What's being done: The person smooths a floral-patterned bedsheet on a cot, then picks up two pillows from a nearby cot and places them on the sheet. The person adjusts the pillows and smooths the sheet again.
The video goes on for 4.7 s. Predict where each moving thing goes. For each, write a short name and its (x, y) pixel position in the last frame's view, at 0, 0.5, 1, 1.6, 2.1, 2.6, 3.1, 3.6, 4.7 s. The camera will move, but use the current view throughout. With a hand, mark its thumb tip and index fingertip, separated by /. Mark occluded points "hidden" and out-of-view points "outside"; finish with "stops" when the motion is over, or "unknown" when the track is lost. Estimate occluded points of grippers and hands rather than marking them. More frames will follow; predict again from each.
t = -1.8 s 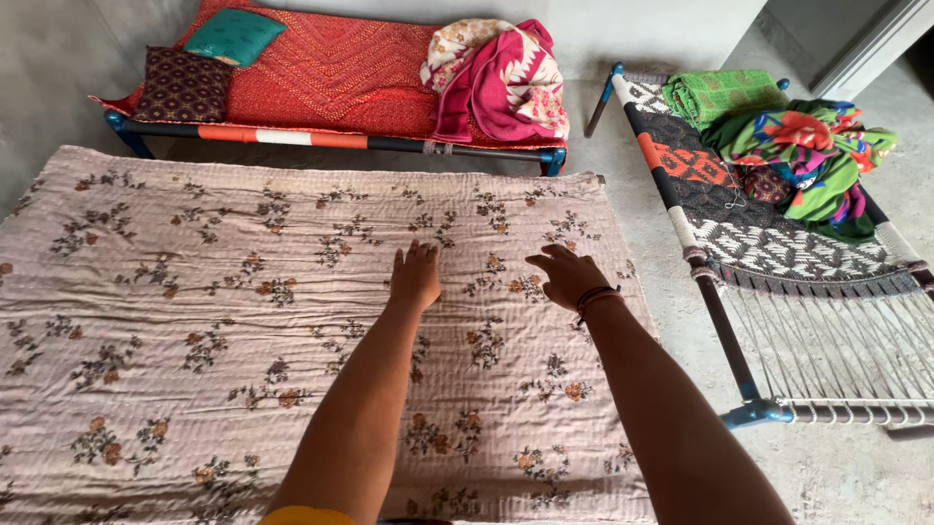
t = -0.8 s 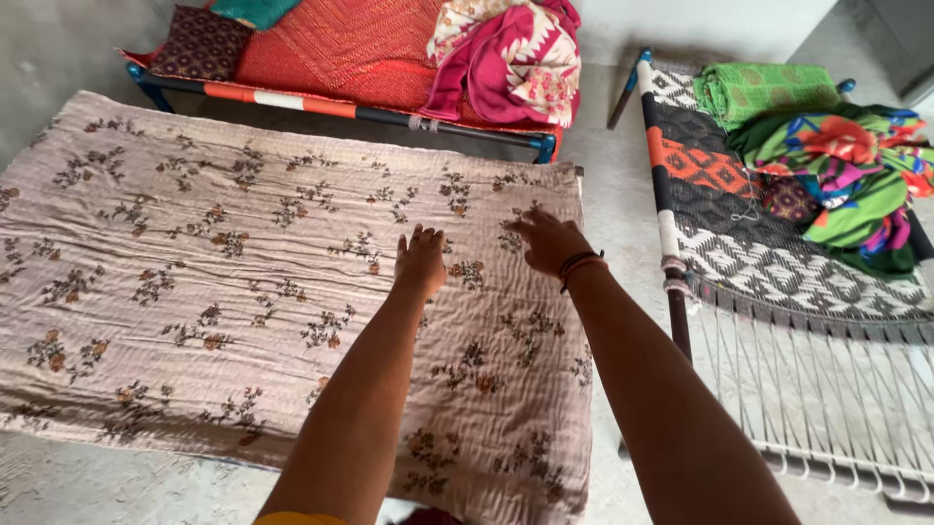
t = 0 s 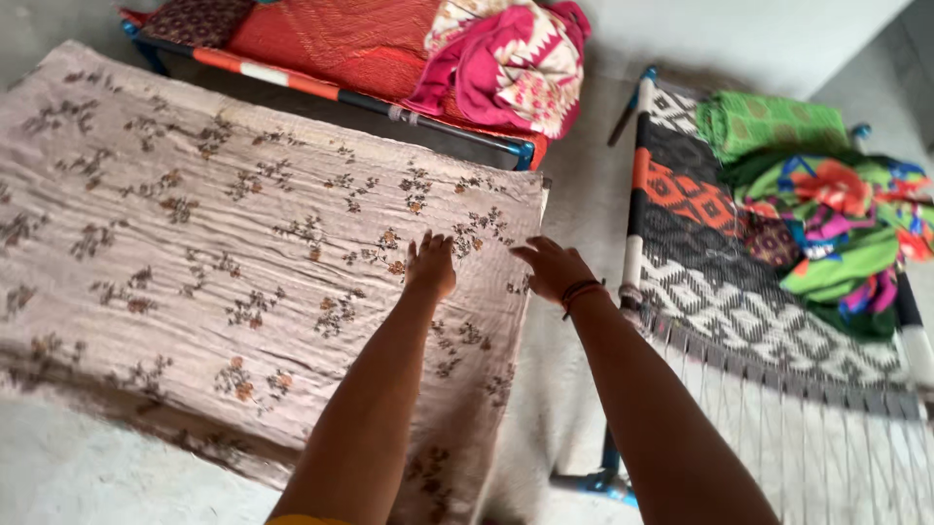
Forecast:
green multicolored floral blanket: (839, 226) (839, 226) (839, 226) (839, 226) (839, 226) (839, 226) (839, 226) (839, 226) (741, 103)
left hand: (445, 269)/(450, 235) (506, 285)/(507, 254) (519, 258)/(518, 230) (543, 165)/(544, 145) (599, 131)/(600, 110) (615, 92)/(618, 77) (615, 49)/(620, 38) (632, 50)/(640, 45) (676, 119)/(676, 113)
right hand: (538, 280)/(517, 249) (611, 287)/(584, 259) (622, 262)/(596, 236) (629, 171)/(609, 152) (679, 132)/(664, 116) (678, 105)/(668, 89) (670, 64)/(663, 51) (689, 72)/(690, 62) (722, 131)/(754, 130)

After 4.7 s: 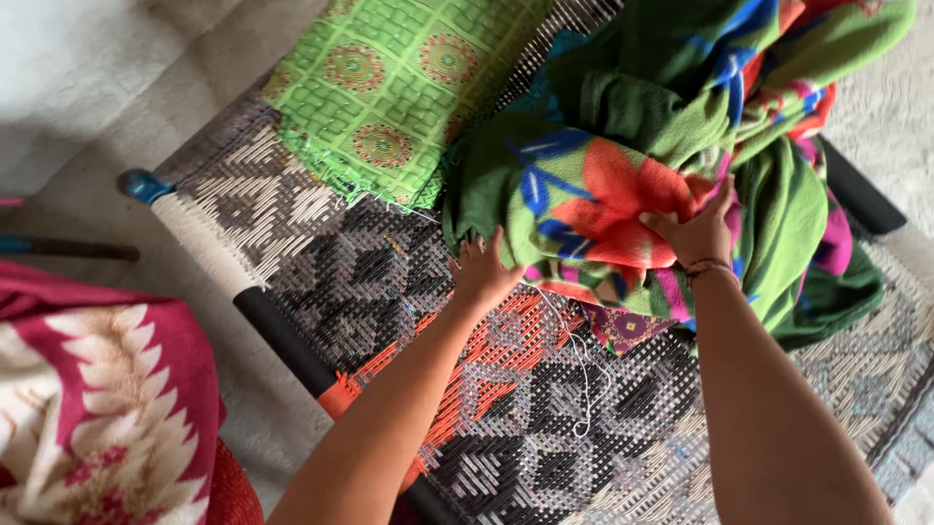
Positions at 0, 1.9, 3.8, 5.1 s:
green multicolored floral blanket: (679, 182) outside outside outside
blue floral pillow: hidden (627, 420) hidden outside
left hand: (521, 267)/(495, 224) (498, 361)/(487, 309) (380, 524)/(390, 498) (480, 414)/(468, 380)
right hand: (642, 222)/(719, 178) outside unknown

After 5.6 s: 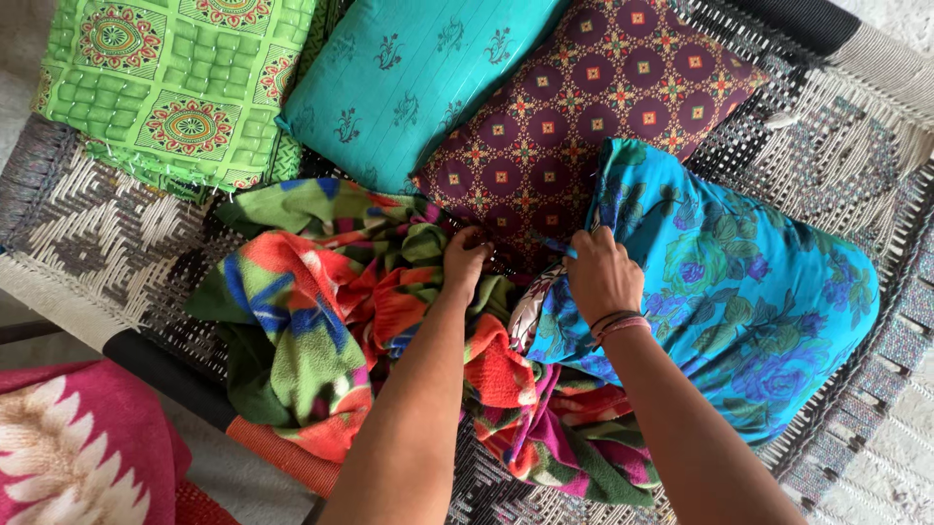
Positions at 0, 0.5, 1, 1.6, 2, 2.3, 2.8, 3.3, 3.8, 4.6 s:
blue floral pillow: (715, 284) (687, 344) (652, 341) (865, 289) (789, 365) (773, 337) (773, 339) (845, 371) outside outside
maroon patterned pillow: (584, 124) (568, 163) (528, 166) (522, 301) (604, 279) (581, 201) (586, 194) (575, 188) (427, 199) (427, 199)
left hand: (491, 247)/(481, 230) (483, 284)/(477, 269) (475, 295)/(467, 302) (555, 338)/(527, 365) (661, 305)/(617, 251) (623, 222)/(581, 168) (638, 198)/(550, 139) (652, 174)/(638, 90) (663, 260)/(669, 300) outside
right hand: (568, 263)/(577, 248) (546, 303)/(545, 300) (505, 325)/(512, 310) (696, 330)/(700, 317) (709, 302)/(727, 282) (682, 304)/(747, 272) (664, 320)/(734, 301) (727, 323)/(756, 317) outside outside

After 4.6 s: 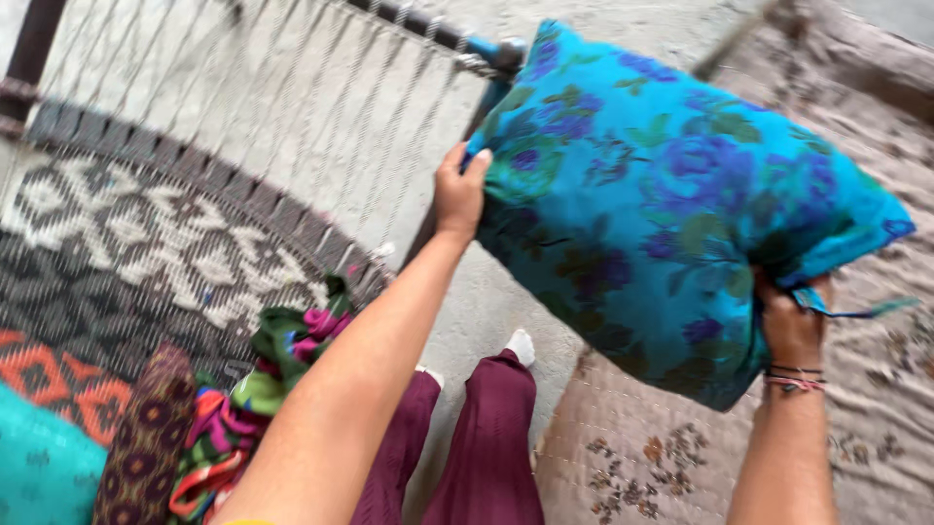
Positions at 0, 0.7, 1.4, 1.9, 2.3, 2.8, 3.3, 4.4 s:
blue floral pillow: (679, 204) (800, 151) outside stops
maroon patterned pillow: (146, 437) (146, 437) (146, 437) (146, 437) (211, 490) (220, 457) (195, 398) outside
left hand: (487, 153)/(484, 154) (697, 151)/(722, 108) (397, 188)/(400, 149) (190, 377)/(158, 352) outside outside (71, 507)/(115, 507) outside
right hand: (756, 271)/(763, 255) (847, 211)/(876, 201) (464, 167)/(446, 128) (246, 322)/(204, 315) (176, 407)/(193, 371) (177, 389)/(237, 352) (197, 326)/(239, 297) outside

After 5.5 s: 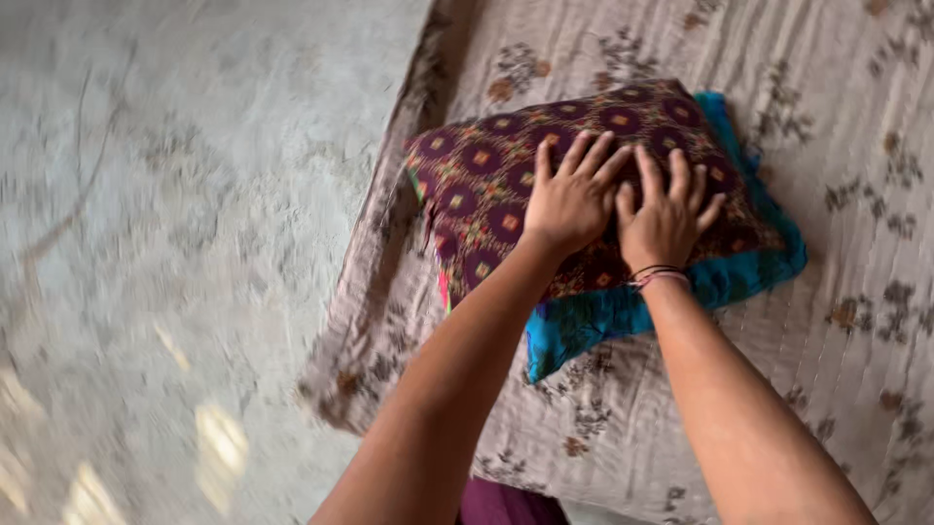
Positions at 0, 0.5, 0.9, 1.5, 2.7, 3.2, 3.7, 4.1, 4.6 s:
maroon patterned pillow: (584, 197) (618, 189) (641, 227) (646, 321) (719, 105) (710, 49) (688, 54) (672, 85) (660, 71)
left hand: (615, 196)/(622, 155) (648, 193)/(669, 156) (669, 213)/(693, 181) (688, 292)/(706, 259) outside (711, 69)/(740, 40) (702, 82)/(736, 45) (719, 72)/(764, 45) (667, 64)/(698, 51)
right hand: (623, 192)/(640, 157) (662, 189)/(680, 157) (691, 204)/(708, 180) (713, 300)/(779, 310) (831, 116)/(871, 144) (702, 98)/(743, 109) (702, 102)/(735, 120) (722, 124)/(723, 161) (676, 139)/(698, 156)

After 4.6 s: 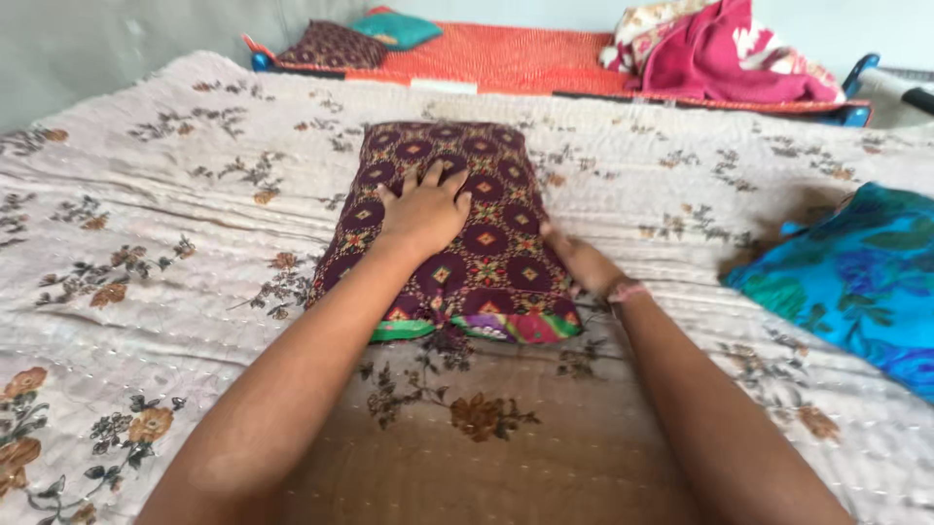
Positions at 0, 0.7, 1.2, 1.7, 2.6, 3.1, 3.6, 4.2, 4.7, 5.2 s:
maroon patterned pillow: (445, 226) (475, 245) (465, 243) (459, 209) (436, 217) (434, 219) (441, 229) (421, 234) (413, 214) (437, 230)
left hand: (467, 192)/(460, 169) (493, 270)/(504, 254) (470, 263)/(484, 254) (500, 202)/(507, 204) (458, 260)/(478, 235) (421, 268)/(442, 235) (420, 293)/(435, 245) (416, 298)/(436, 252) (454, 219)/(454, 213) (418, 154)/(434, 182)
right hand: (549, 220)/(550, 226) (540, 277)/(550, 229) (620, 333)/(595, 273) (751, 336)/(749, 297) (485, 304)/(485, 273) (465, 265)/(470, 261) (495, 238)/(492, 229) (501, 245)/(504, 240) (497, 275)/(496, 265) (393, 320)/(396, 285)

